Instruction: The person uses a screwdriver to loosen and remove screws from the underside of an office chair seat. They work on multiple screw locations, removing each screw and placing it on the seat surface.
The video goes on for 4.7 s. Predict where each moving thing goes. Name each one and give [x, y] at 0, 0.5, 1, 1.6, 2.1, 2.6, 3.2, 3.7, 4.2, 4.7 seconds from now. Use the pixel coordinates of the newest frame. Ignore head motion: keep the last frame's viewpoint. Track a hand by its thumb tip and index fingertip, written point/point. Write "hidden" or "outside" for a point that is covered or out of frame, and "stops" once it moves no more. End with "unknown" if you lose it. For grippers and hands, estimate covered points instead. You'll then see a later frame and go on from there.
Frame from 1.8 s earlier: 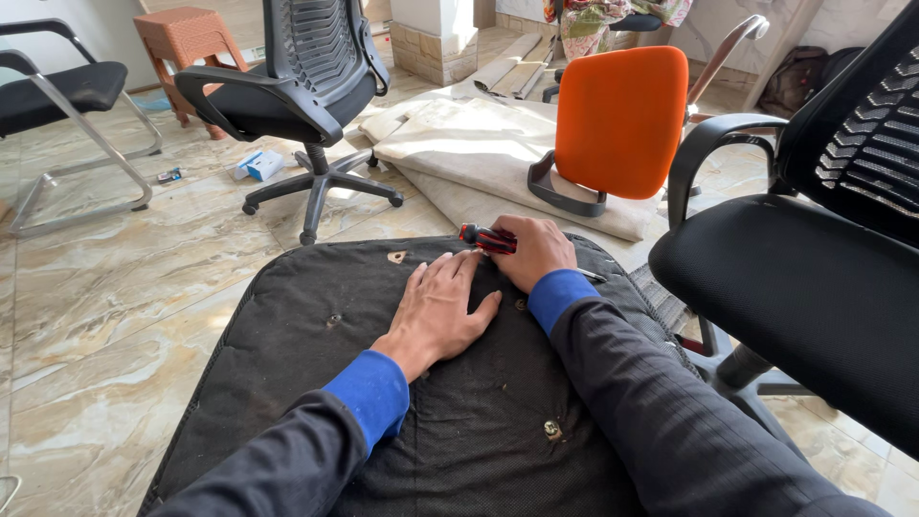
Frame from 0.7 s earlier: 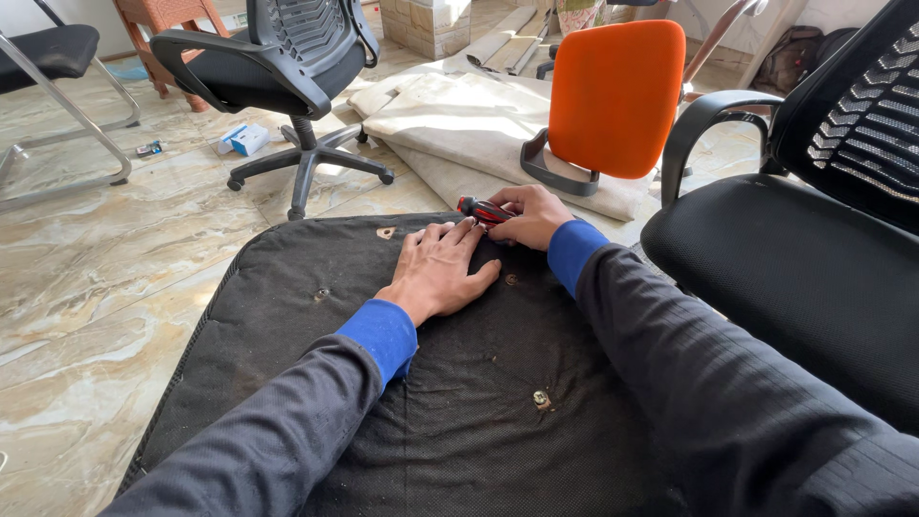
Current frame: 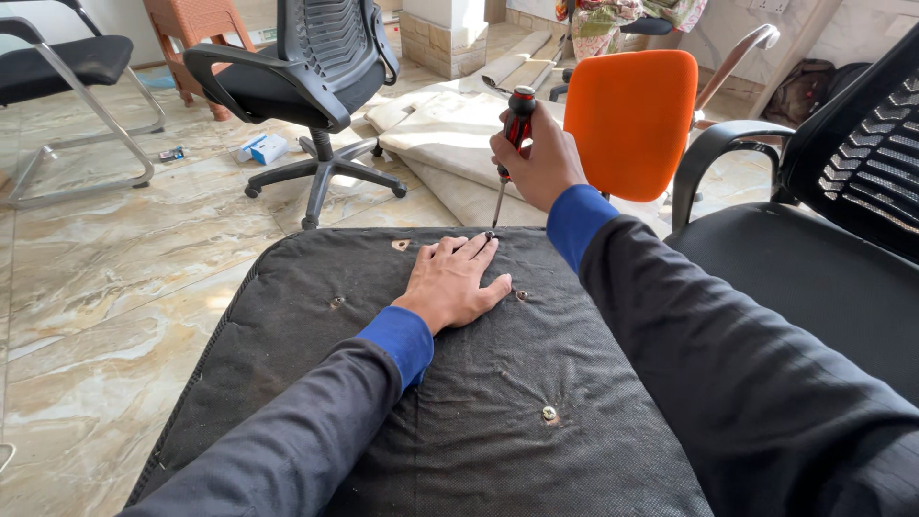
red and black screwdriver: [511, 151] [507, 153] [507, 155] [510, 161] [540, 166] [513, 217] [503, 234] [503, 232] [504, 212] [508, 213]
small black screw: [491, 236] [488, 238] [489, 237] [504, 244] [509, 241] [493, 241] [489, 243] hidden hidden hidden
left hand: [508, 282]/[490, 239] [509, 281]/[491, 239] [508, 279]/[491, 239] [496, 288]/[483, 251] [494, 289]/[477, 248] [501, 273]/[484, 237] stops
right hand: [495, 142]/[509, 120] [486, 149]/[514, 80] [497, 155]/[510, 86] [494, 157]/[510, 94] [530, 159]/[564, 93] [497, 234]/[514, 216] [494, 241]/[502, 225] [490, 242]/[499, 228] [490, 229]/[501, 222] [487, 232]/[503, 233]

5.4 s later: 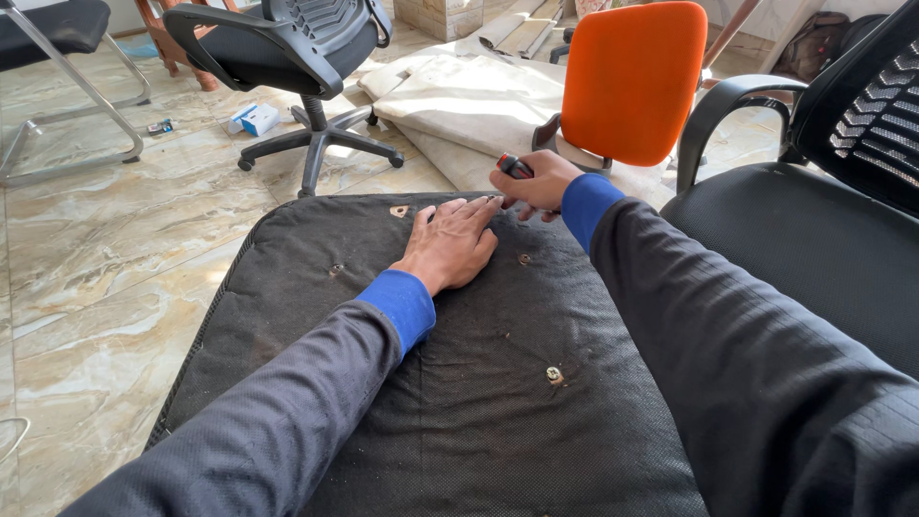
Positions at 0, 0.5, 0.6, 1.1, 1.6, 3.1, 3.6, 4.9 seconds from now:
red and black screwdriver: [517, 171] [542, 108] [539, 100] [523, 114] [510, 117] [502, 121] [509, 122] [501, 113]
right hand: [488, 176]/[505, 195] [535, 83]/[558, 20] [533, 81]/[556, 17] [517, 94]/[542, 41] [498, 101]/[521, 43] [496, 114]/[505, 44] [495, 118]/[515, 49] [485, 107]/[495, 41]

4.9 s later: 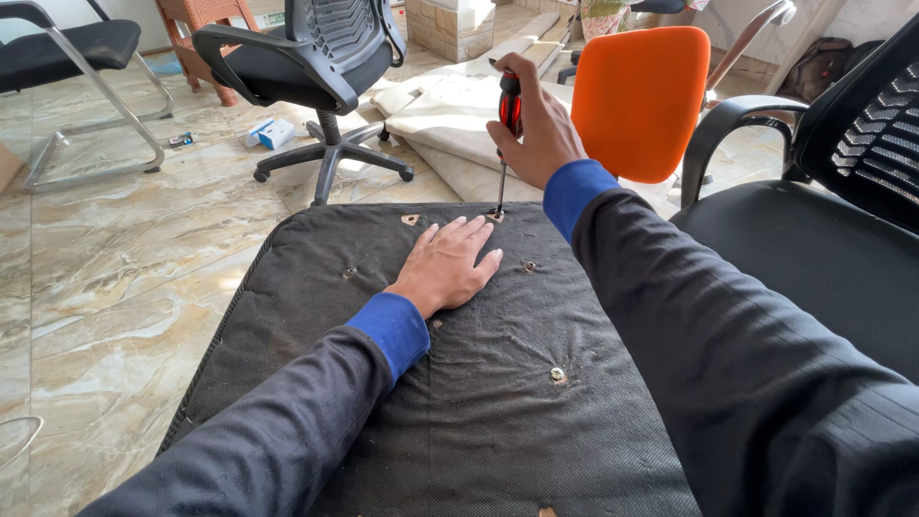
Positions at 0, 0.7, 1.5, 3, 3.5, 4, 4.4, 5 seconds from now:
red and black screwdriver: [507, 132] [514, 131] [499, 132] [498, 130] [509, 132] [528, 136] [526, 137] [512, 132]
right hand: [492, 126]/[502, 65] [512, 129]/[512, 68] [485, 122]/[483, 75] [475, 105]/[484, 66] [497, 108]/[506, 64] [526, 108]/[533, 62] [527, 107]/[526, 69] [498, 111]/[511, 74]

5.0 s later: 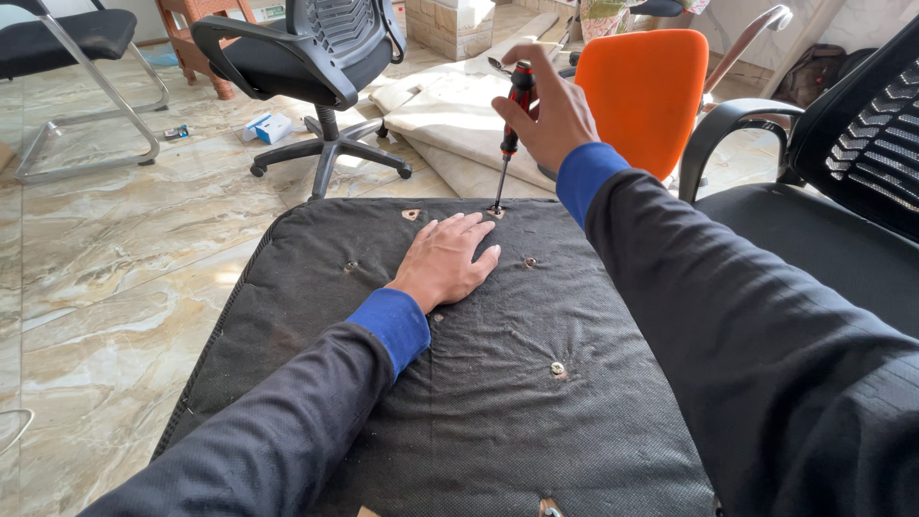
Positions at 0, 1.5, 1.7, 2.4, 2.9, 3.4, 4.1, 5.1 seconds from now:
right hand: [499, 107]/[512, 70] [499, 102]/[498, 59] [488, 107]/[499, 68] [504, 114]/[513, 66] [492, 108]/[505, 65] [501, 104]/[506, 54] [485, 110]/[499, 68] [496, 102]/[499, 59]

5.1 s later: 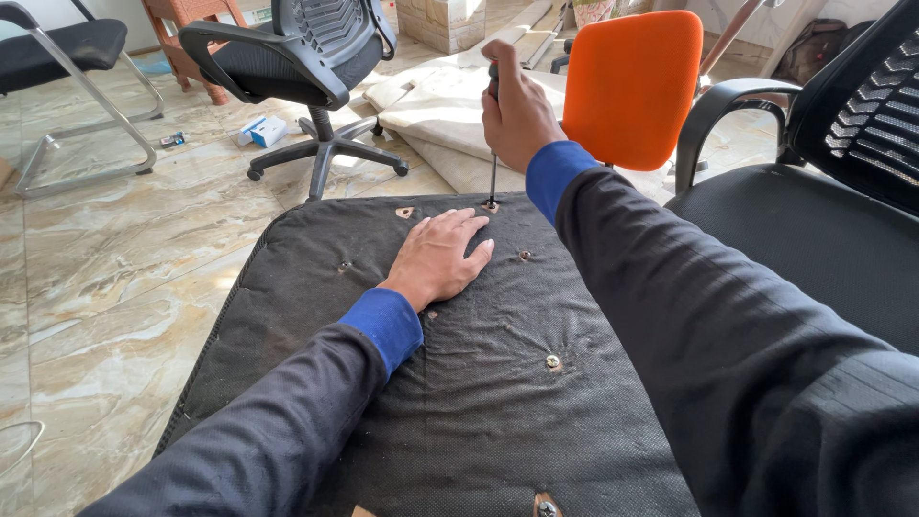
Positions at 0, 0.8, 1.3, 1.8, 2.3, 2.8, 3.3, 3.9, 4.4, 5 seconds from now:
left hand: [491, 246]/[482, 219] [490, 245]/[481, 218] [490, 245]/[481, 218] [490, 246]/[481, 219] [511, 259]/[489, 214] [512, 259]/[488, 217] [510, 255]/[489, 215] [508, 255]/[487, 216] [507, 256]/[486, 218] [500, 257]/[480, 220]
right hand: [484, 98]/[485, 55] [489, 97]/[491, 54] [484, 106]/[492, 65] [472, 111]/[480, 74] [474, 98]/[484, 61] [502, 105]/[508, 51] [495, 112]/[514, 61] [471, 110]/[467, 76] [462, 116]/[462, 65] [470, 101]/[478, 67]

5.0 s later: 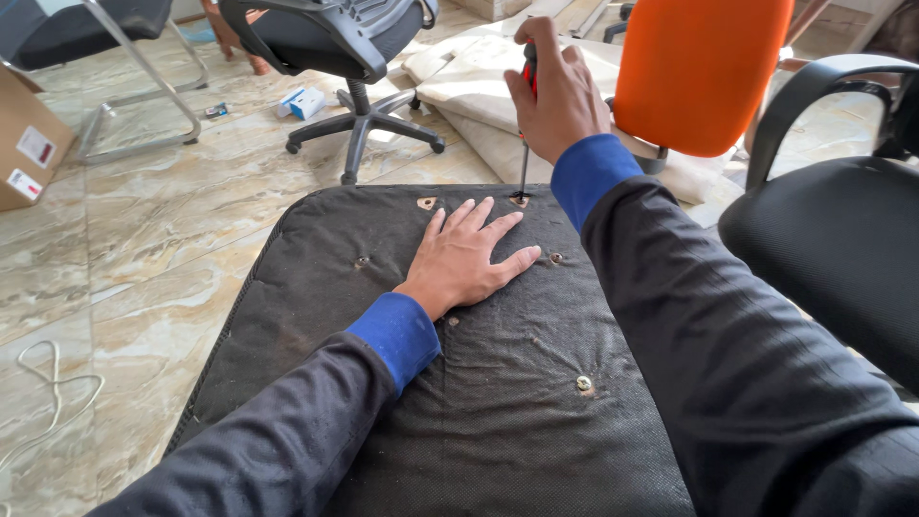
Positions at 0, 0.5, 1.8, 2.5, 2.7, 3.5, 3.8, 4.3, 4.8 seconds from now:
right hand: [513, 77]/[525, 38] [526, 78]/[532, 26] [533, 96]/[545, 33] [536, 89]/[564, 39] [531, 107]/[554, 43] [514, 94]/[533, 45] [524, 100]/[540, 46] [529, 99]/[555, 49] [529, 76]/[541, 28]

